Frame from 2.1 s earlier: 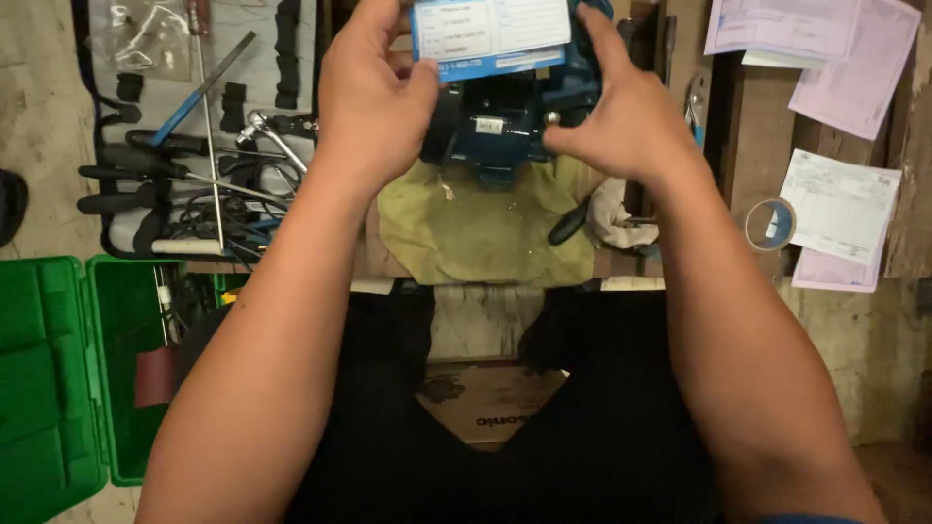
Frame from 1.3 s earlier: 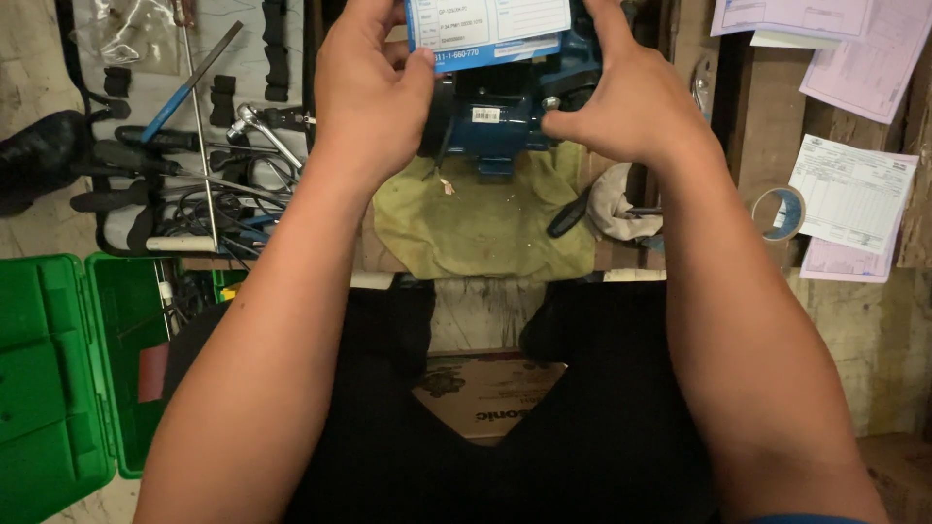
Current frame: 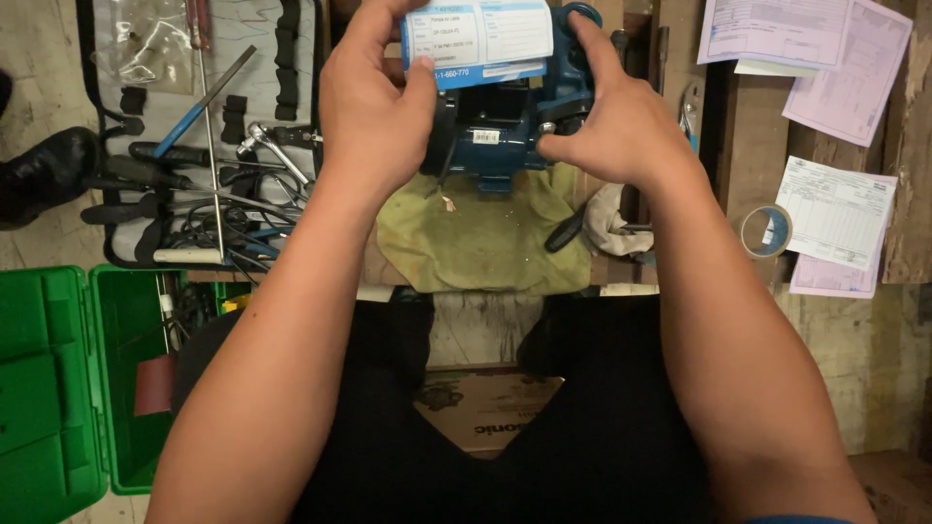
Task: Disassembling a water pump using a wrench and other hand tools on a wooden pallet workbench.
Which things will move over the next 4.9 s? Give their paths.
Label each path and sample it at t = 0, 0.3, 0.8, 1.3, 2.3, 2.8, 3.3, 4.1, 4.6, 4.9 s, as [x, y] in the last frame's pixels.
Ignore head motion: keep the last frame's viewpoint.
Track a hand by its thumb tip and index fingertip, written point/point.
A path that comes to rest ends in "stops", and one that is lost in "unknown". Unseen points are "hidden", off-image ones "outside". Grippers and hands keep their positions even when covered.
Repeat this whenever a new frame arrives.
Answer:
blue and white paper card: [478, 41] [454, 31] [397, 17] [298, 41] [512, 38] [585, 142] [735, 171] [685, 178] stops
blue water pump: [510, 116] [507, 113] [504, 103] [495, 112] [519, 164] [553, 197] [546, 168] [530, 163] stops
left hand: [420, 59]/[424, 1] [408, 43]/[402, 2] [351, 26]/outside [247, 26]/outside [444, 49]/[435, 5] [541, 133]/[523, 73] [497, 182]/[496, 127] [449, 175]/[457, 116] [446, 170]/[449, 116] [436, 162]/[448, 117]
right hand: [546, 145]/[576, 15] [544, 138]/[583, 8] [530, 110]/[588, 3] [527, 126]/[571, 13] [577, 187]/[631, 80] [612, 179]/[594, 117] [743, 205]/[758, 179] [690, 176]/[714, 170] [697, 169]/[725, 158] [711, 156]/[740, 145]

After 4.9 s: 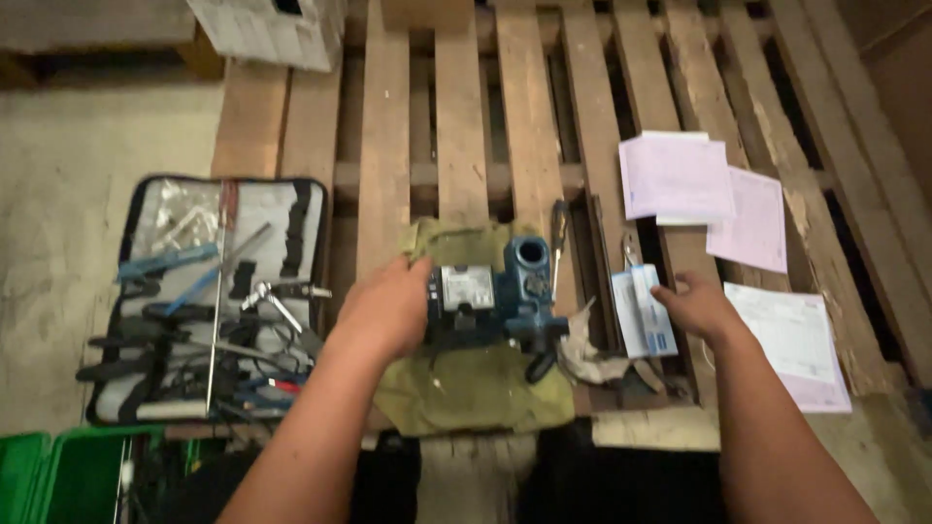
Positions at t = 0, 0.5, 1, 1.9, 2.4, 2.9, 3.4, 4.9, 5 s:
blue water pump: [491, 300] [499, 295] [491, 271] [492, 261] [494, 258] [486, 263] [483, 258] [487, 289] [486, 292]
left hand: [414, 304]/[424, 268] [473, 317]/[474, 253] [471, 277]/[470, 222] [472, 259]/[468, 208] [474, 258]/[468, 208] [472, 262]/[466, 212] [474, 255]/[452, 204] [444, 355]/[443, 348] [445, 364]/[445, 356]
right hand: [656, 287]/[679, 277] [494, 437]/[499, 397] [477, 367]/[454, 303] [458, 363]/[452, 294] [459, 352]/[454, 290] [553, 353]/[581, 351] [517, 286]/[518, 227] [525, 302]/[532, 243] [524, 306]/[528, 246]

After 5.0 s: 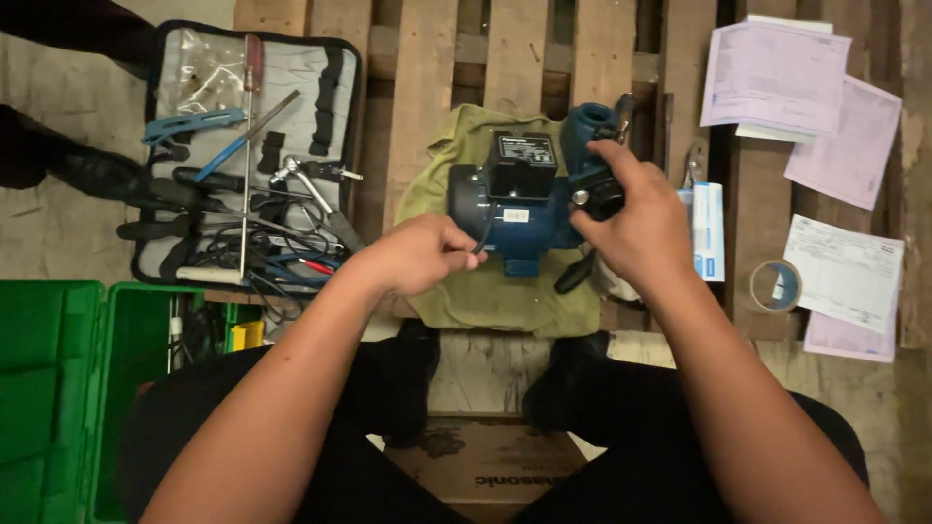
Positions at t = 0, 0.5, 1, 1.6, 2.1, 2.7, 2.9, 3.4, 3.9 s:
blue water pump: [536, 194] [534, 192] [534, 191] [534, 192] [535, 190] [534, 190] [534, 190] [515, 191] [500, 181]
left hand: [482, 265]/[481, 258] [478, 252]/[481, 253] [475, 248]/[483, 242] [455, 258]/[472, 252] [445, 264]/[465, 248] [438, 255]/[462, 248] [434, 253]/[460, 249] [566, 187]/[551, 149] [571, 241]/[531, 160]
right hand: [575, 214]/[591, 145] [574, 208]/[591, 139] [574, 205]/[592, 136] [575, 206]/[592, 138] [575, 203]/[593, 137] [574, 206]/[592, 138] [575, 204]/[592, 137] [520, 255]/[548, 168] [622, 139]/[609, 127]

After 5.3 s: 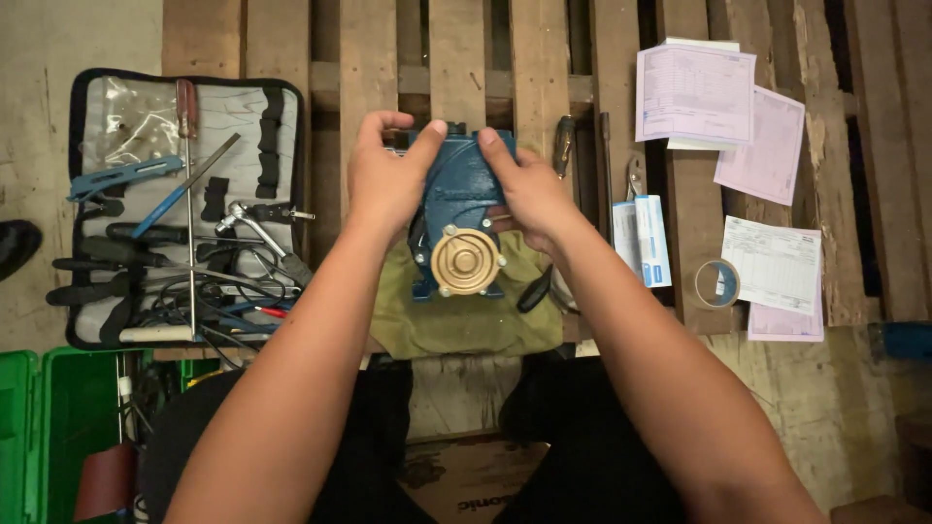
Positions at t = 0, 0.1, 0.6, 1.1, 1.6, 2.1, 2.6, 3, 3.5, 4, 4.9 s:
chrome ratchet wrench: [274, 246] [274, 246] [274, 246] [274, 246] [274, 246] [274, 246] [274, 246] [267, 238] [292, 174] [515, 214] [488, 260]
left hand: [440, 127]/[409, 125] [443, 124]/[409, 122] [441, 139]/[402, 137] [455, 167]/[383, 122] [383, 122]/[350, 69] outside/[135, 160] [271, 214]/[238, 225] [304, 246]/[289, 245] [345, 190]/[300, 204] [488, 227]/[491, 231] [451, 141]/[433, 141]
right hand: [473, 128]/[481, 161] [472, 125]/[482, 162] [468, 139]/[484, 171] [738, 137]/[717, 163] [919, 167]/[888, 216] [812, 165]/[849, 138] [776, 131]/[743, 159] [739, 136]/[717, 160] [609, 182]/[599, 190] [529, 242]/[526, 257] [486, 307]/[488, 251]

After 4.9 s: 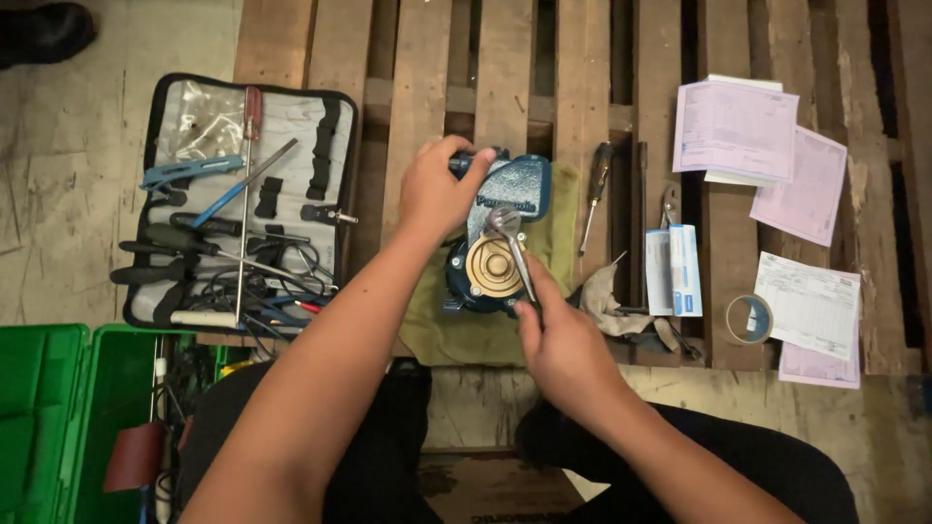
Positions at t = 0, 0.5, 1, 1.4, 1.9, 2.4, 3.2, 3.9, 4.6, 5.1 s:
chrome ratchet wrench: [521, 268] [516, 269] [528, 266] [503, 268] [486, 271] [519, 261] [532, 250] [542, 234] [604, 139] [592, 279]
left hand: [492, 155]/[474, 154] [483, 150]/[473, 154] [486, 154]/[475, 156] [483, 152]/[473, 155] [481, 149]/[472, 155] [484, 150]/[474, 152] [481, 153]/[474, 152] [492, 158]/[494, 155] [483, 163]/[483, 163] [457, 145]/[450, 149]
right hand: [516, 312]/[521, 260] [507, 308]/[507, 270] [531, 299]/[523, 230] [498, 314]/[496, 245] [474, 317]/[489, 248] [523, 305]/[500, 239] [545, 272]/[515, 237] [571, 244]/[540, 228] [624, 152]/[618, 130] [601, 320]/[594, 259]

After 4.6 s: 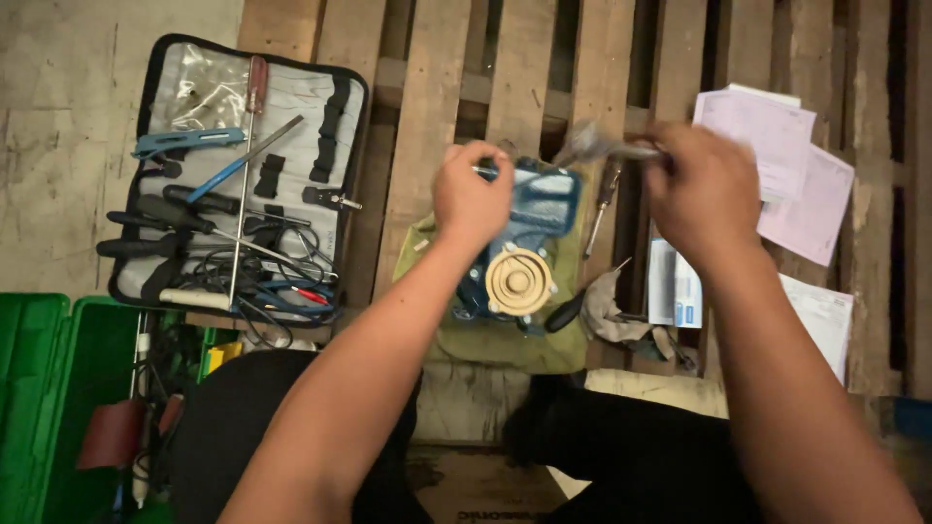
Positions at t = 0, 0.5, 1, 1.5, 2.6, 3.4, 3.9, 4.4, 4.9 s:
blue water pump: [518, 242] [507, 223] [509, 223] [500, 224] [508, 226] stops
chrome ratchet wrench: [635, 150] [614, 293] [590, 293] [565, 294] [547, 306] [565, 299] [553, 302] [570, 299] [557, 302]
left hand: [505, 164]/[505, 164] [481, 143]/[472, 146] [485, 138]/[465, 134] [551, 165]/[531, 133] [559, 169]/[517, 135] stops
right hand: [652, 164]/[647, 141] [619, 335]/[615, 273] [591, 334]/[595, 279] [554, 343]/[573, 282] [513, 337]/[569, 287] [546, 339]/[573, 283] [525, 334]/[522, 330] [554, 340]/[554, 337] [529, 337]/[531, 336]

